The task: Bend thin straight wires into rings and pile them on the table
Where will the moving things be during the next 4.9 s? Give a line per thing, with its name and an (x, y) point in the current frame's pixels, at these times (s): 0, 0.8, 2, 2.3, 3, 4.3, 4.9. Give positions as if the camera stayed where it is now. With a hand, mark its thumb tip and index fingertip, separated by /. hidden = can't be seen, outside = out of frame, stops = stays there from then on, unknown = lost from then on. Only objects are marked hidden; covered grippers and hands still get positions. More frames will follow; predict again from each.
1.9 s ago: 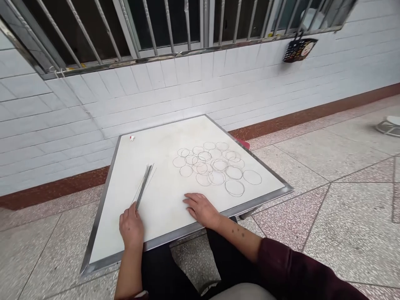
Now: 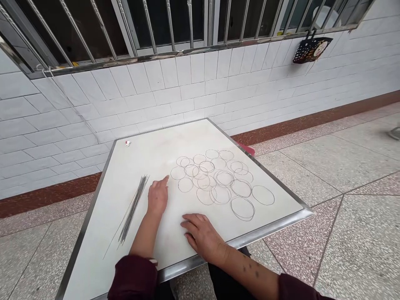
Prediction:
thin wire ring: (177, 173) (171, 174) (174, 192) (173, 193) (176, 197) (180, 202) (176, 195)
left hand: (166, 186)/(169, 178) (168, 178)/(178, 169) (164, 188)/(169, 185) (165, 188)/(171, 190) (168, 192)/(173, 193) (173, 195)/(174, 198) (170, 191)/(169, 197)
right hand: (188, 234)/(181, 226) (186, 223)/(180, 216) (179, 185)/(173, 183) (179, 186)/(171, 183) (179, 189)/(171, 186) (174, 191)/(173, 195) (172, 214)/(168, 177)

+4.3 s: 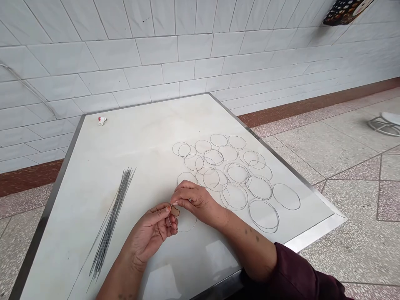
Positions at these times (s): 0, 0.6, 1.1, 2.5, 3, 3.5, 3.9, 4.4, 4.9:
thin wire ring: (184, 217) (178, 208) (177, 212) (175, 200) (177, 203) (176, 203) (177, 202) (178, 209) (182, 217)
left hand: (172, 208)/(174, 211) (168, 204)/(166, 211) (169, 206)/(163, 212) (163, 201)/(161, 210) (165, 201)/(165, 210) (166, 201)/(164, 212) (168, 202)/(167, 209) (168, 199)/(170, 207) (173, 205)/(174, 215)
right hand: (174, 200)/(171, 206) (171, 237)/(165, 181) (173, 232)/(160, 191) (170, 223)/(170, 178) (170, 231)/(168, 184) (171, 228)/(168, 187) (171, 222)/(168, 189) (176, 201)/(169, 192) (174, 206)/(172, 208)

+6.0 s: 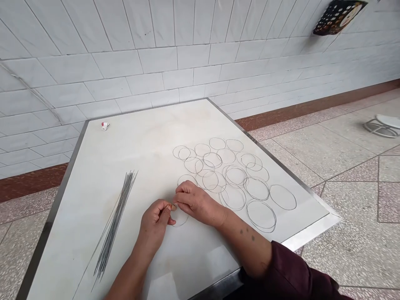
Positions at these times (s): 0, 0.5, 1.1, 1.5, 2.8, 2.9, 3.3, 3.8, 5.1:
thin wire ring: (177, 214) (178, 215) (178, 209) (170, 178) (174, 192) (174, 193) (174, 193) (175, 195) (179, 194)
left hand: (172, 206)/(174, 211) (172, 206)/(173, 216) (171, 201)/(174, 208) (159, 197)/(161, 193) (169, 183)/(172, 183) (169, 185)/(172, 184) (170, 185)/(173, 186) (170, 186)/(172, 191) (171, 187)/(176, 192)
right hand: (179, 202)/(176, 209) (179, 203)/(175, 210) (181, 196)/(177, 201) (182, 168)/(179, 170) (178, 182)/(174, 185) (178, 183)/(175, 186) (177, 183)/(174, 186) stops

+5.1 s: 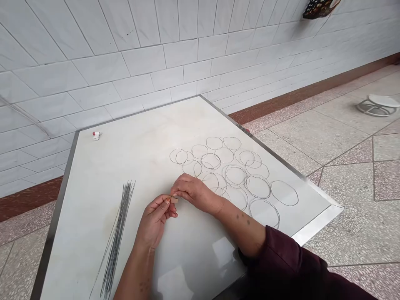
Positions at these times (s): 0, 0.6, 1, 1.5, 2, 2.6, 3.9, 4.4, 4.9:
thin wire ring: (179, 204) (180, 207) (182, 210) (183, 209) (181, 210) (180, 208) (173, 195) (172, 194) (169, 193)
left hand: (171, 198)/(177, 202) (175, 204)/(176, 207) (173, 205)/(174, 208) (174, 204)/(176, 205) (171, 203)/(170, 208) (172, 205)/(169, 209) (168, 200)/(166, 203) (165, 201)/(161, 202) (163, 200)/(158, 203)
right hand: (174, 192)/(172, 197) (173, 200)/(172, 204) (174, 200)/(173, 203) (174, 201)/(174, 204) (176, 197)/(172, 201) (176, 198)/(170, 202) (176, 182)/(171, 186) (176, 181)/(171, 185) (177, 178)/(174, 189)

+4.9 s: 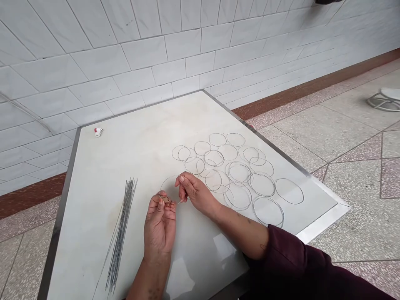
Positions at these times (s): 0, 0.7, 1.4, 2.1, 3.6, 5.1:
thin wire ring: (171, 191) (163, 184) (164, 190) (172, 193) (178, 203) (179, 211)
left hand: (165, 198)/(160, 201) (156, 196)/(156, 199) (156, 195)/(154, 198) (163, 195)/(163, 198) (168, 198)/(171, 204) (172, 199)/(169, 188)
right hand: (179, 176)/(176, 187) (170, 195)/(172, 192) (167, 205)/(169, 196) (169, 222)/(168, 173) (171, 199)/(167, 194) (175, 201)/(172, 201)

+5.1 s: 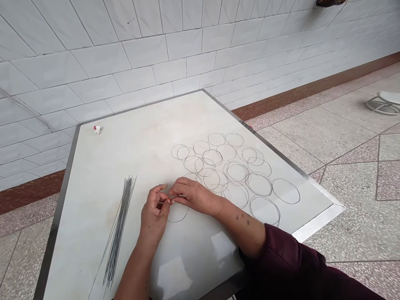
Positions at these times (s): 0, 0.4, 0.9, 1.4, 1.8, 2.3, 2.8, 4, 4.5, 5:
thin wire ring: (177, 209) (176, 207) (174, 206) (176, 199) (176, 192) (176, 175) stops
left hand: (171, 197)/(167, 186) (169, 196)/(165, 185) (167, 196)/(167, 185) (164, 194)/(163, 181) (165, 193)/(163, 181) (162, 193)/(155, 182) (168, 198)/(166, 184) (173, 199)/(175, 184) (169, 197)/(173, 182) (169, 198)/(174, 185)
right hand: (173, 200)/(171, 199) (177, 195)/(174, 200) (177, 193)/(174, 199) (179, 187)/(176, 191) (180, 184)/(178, 186) (185, 166)/(183, 168) (177, 164)/(174, 168) (170, 208)/(164, 209) (158, 269)/(160, 268) outside

